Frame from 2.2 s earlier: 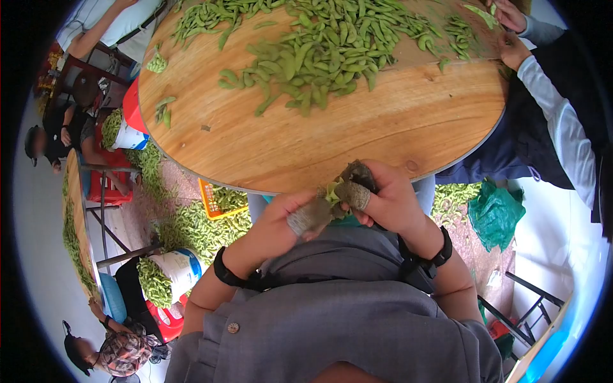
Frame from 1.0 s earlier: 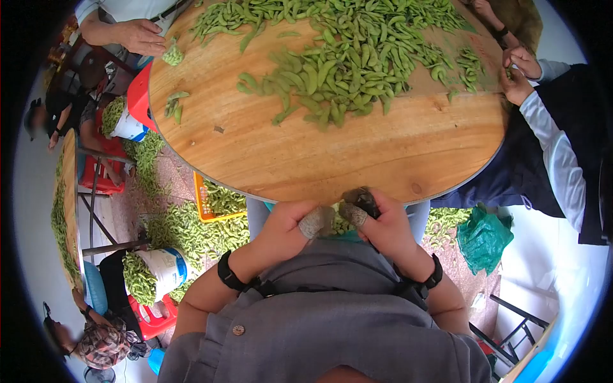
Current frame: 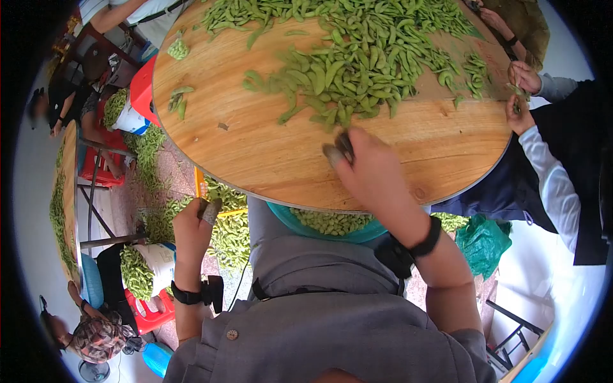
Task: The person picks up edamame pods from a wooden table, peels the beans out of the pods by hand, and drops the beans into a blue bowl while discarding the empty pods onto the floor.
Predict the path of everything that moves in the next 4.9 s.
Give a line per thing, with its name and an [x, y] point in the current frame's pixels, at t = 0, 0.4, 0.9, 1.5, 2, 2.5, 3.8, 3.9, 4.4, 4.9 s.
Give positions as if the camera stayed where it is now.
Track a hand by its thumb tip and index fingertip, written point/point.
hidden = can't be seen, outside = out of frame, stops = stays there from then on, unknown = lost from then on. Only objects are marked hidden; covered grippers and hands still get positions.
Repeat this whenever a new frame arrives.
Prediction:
small black knife: [346, 146] [339, 173] [366, 190] [368, 196] [363, 196] [366, 196] [374, 185] [371, 186] [373, 206] [372, 167]
green edamame pod: [345, 120] [339, 145] [330, 179] [342, 185] [344, 192] [341, 184] [344, 194] [343, 191] [350, 210] hidden
left hand: [212, 207]/[208, 207] [289, 182]/[289, 166] [318, 191]/[332, 188] [335, 200]/[347, 199] [338, 203]/[346, 201] [328, 185]/[344, 195] [347, 201]/[351, 207] [341, 204]/[347, 204] [356, 238]/[359, 228] [228, 205]/[232, 209]
right hand: [333, 157]/[344, 148] [335, 179]/[341, 161] [360, 203]/[351, 190] [370, 212]/[349, 176] [364, 212]/[346, 194] [364, 210]/[347, 192] [357, 204]/[350, 190] [354, 206]/[350, 188] [360, 221]/[364, 205] [362, 178]/[367, 161]

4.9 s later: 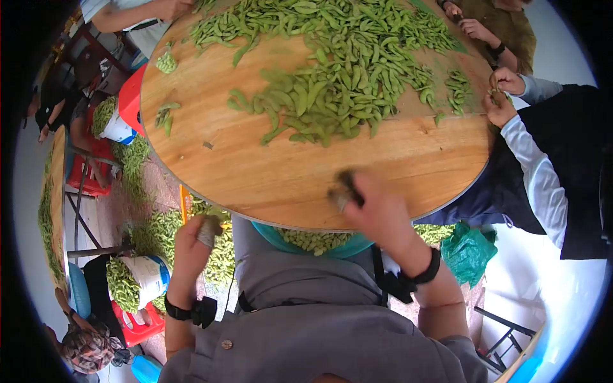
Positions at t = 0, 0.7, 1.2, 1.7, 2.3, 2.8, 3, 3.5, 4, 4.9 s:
small black knife: [351, 188] [361, 209] [355, 176] [321, 152] [344, 174] [337, 157] [337, 167] [343, 213] [343, 214] [343, 226]
green edamame pod: hidden [329, 189] [253, 195] [240, 204] hidden hidden hidden hidden hidden hidden
green edamame pod: hidden hidden hidden hidden [324, 186] [306, 156] [315, 168] [320, 199] [320, 208] [324, 231]
left hand: [213, 223]/[217, 227] [329, 200]/[342, 190] [254, 207]/[264, 191] [243, 212]/[246, 196] [307, 196]/[313, 196] [299, 173]/[308, 174] [302, 189]/[307, 192] [312, 212]/[322, 207] [309, 216]/[313, 208] [314, 222]/[320, 227]
right hand: [341, 198]/[347, 182] [344, 214]/[342, 204] [347, 184]/[354, 171] [318, 161]/[324, 147] [335, 189]/[334, 176] [316, 170]/[311, 156] [319, 184]/[314, 173] [343, 231]/[327, 201] [342, 230]/[322, 197] [333, 241]/[339, 224]

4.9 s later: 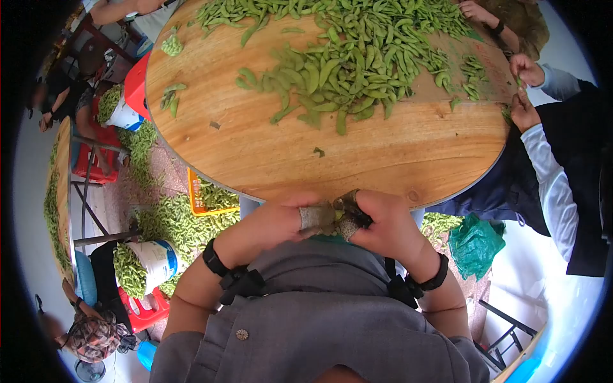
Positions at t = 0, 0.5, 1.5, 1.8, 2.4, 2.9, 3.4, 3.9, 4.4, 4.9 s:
small black knife: [356, 211] [359, 205] [334, 236] [379, 234] [414, 227] [328, 158] [330, 185] [343, 200] [350, 205] [342, 210]
green edamame pod: [336, 214] [315, 183] hidden hidden hidden hidden hidden hidden hidden hidden
green edamame pod: [283, 114] [283, 114] [283, 111] [284, 111] [287, 124] [294, 151] stops
green edamame pod: [308, 120] [308, 120] [313, 120] [313, 158] [313, 158] [315, 166] [316, 176] [318, 186] [326, 192] [326, 209]
left hand: [325, 205]/[332, 211] [306, 190]/[315, 193] [302, 127]/[303, 112] [259, 134]/[265, 116] [267, 138]/[269, 128] [267, 161]/[274, 150] [294, 174]/[303, 172] [310, 196]/[313, 196] [310, 207]/[318, 197] [309, 206]/[325, 204]
right hand: [345, 226]/[352, 208] [357, 215]/[359, 200] [337, 248]/[338, 233] [373, 244]/[376, 231] [405, 228]/[412, 220] [324, 165]/[332, 155] [319, 194]/[325, 183] [342, 218]/[326, 188] [355, 227]/[330, 191] [342, 218]/[323, 206]

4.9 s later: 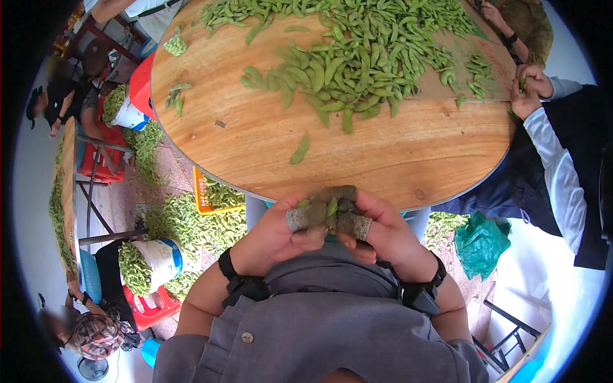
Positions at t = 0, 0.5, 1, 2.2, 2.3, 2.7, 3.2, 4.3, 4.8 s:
small black knife: [349, 208] [309, 160] [317, 155] [358, 192] [357, 193] [354, 192] [366, 221] [363, 193] [355, 129]
green edamame pod: [301, 149] [298, 155] hidden [326, 175] [328, 175] [331, 183] [338, 190] [339, 195] [191, 183]
green edamame pod: [332, 207] [301, 211] [267, 206] hidden hidden hidden hidden hidden hidden
left hand: [315, 204]/[331, 202] [284, 203]/[294, 197] [258, 176]/[276, 170] [320, 186]/[324, 178] [321, 188]/[324, 179] [319, 195]/[322, 186] [323, 200]/[332, 192] [320, 213]/[331, 200] [198, 192]/[194, 177]
right hand: [348, 216]/[329, 204] [308, 175]/[309, 154] [317, 164]/[321, 149] [351, 206]/[340, 178] [350, 209]/[340, 178] [349, 205]/[336, 173] [355, 200]/[338, 194] [355, 207]/[358, 187] [350, 138]/[361, 129]

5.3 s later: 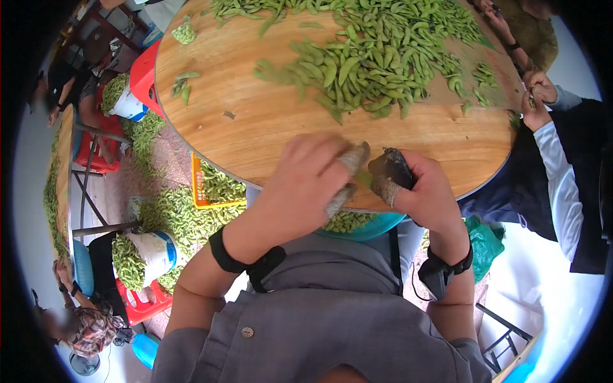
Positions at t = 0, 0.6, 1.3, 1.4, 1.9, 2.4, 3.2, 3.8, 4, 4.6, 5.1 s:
small black knife: [399, 169] [382, 196] [383, 196] [383, 195] [390, 190] [395, 186] [397, 178] [399, 166] [397, 180] [376, 206] [387, 197]
green edamame pod: [363, 178] [357, 179] [365, 179] [366, 178] [366, 176] [376, 184] [371, 190] [362, 178] [359, 175] [354, 189] [359, 192]
left hand: [347, 184]/[360, 156] [343, 198]/[347, 187] [344, 192]/[341, 183] [353, 197]/[350, 188] [357, 190]/[359, 187] [355, 190]/[355, 207] [358, 198]/[363, 194] [345, 189]/[354, 191] [335, 189]/[340, 176] [327, 208]/[345, 183] [341, 216]/[356, 180]
right hand: [381, 183]/[378, 165] [381, 212]/[366, 187] [380, 208]/[364, 183] [379, 206]/[364, 184] [387, 201]/[373, 183] [382, 192]/[372, 188] [379, 192]/[377, 182] [378, 178]/[381, 163] [381, 188]/[384, 170] [359, 223]/[375, 201] [370, 197]/[366, 190]

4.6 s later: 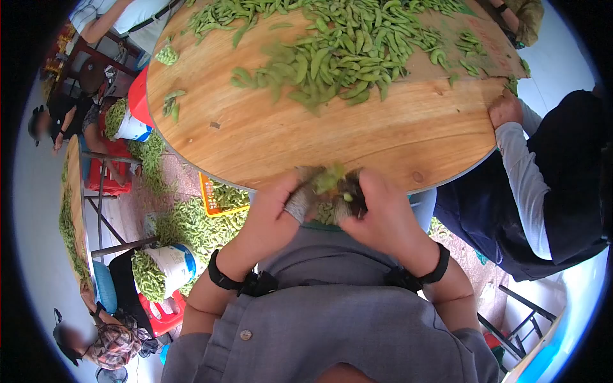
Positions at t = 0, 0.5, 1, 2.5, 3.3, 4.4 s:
small black knife: [357, 194] [369, 183] [367, 185] [360, 126] [366, 162] [359, 175]
green edamame pod: [329, 179] [336, 181] [333, 198] hidden hidden hidden
green edamame pod: hidden hidden hidden hidden [313, 139] [339, 173]
left hand: [306, 201]/[321, 174] [321, 208]/[331, 170] [332, 210]/[328, 150] [176, 187]/[174, 178] [318, 159]/[328, 149] [331, 191]/[330, 177]
right hand: [341, 214]/[354, 189] [349, 186]/[347, 179] [347, 200]/[344, 192] [348, 135]/[358, 128] [350, 169]/[345, 162] [359, 186]/[339, 160]

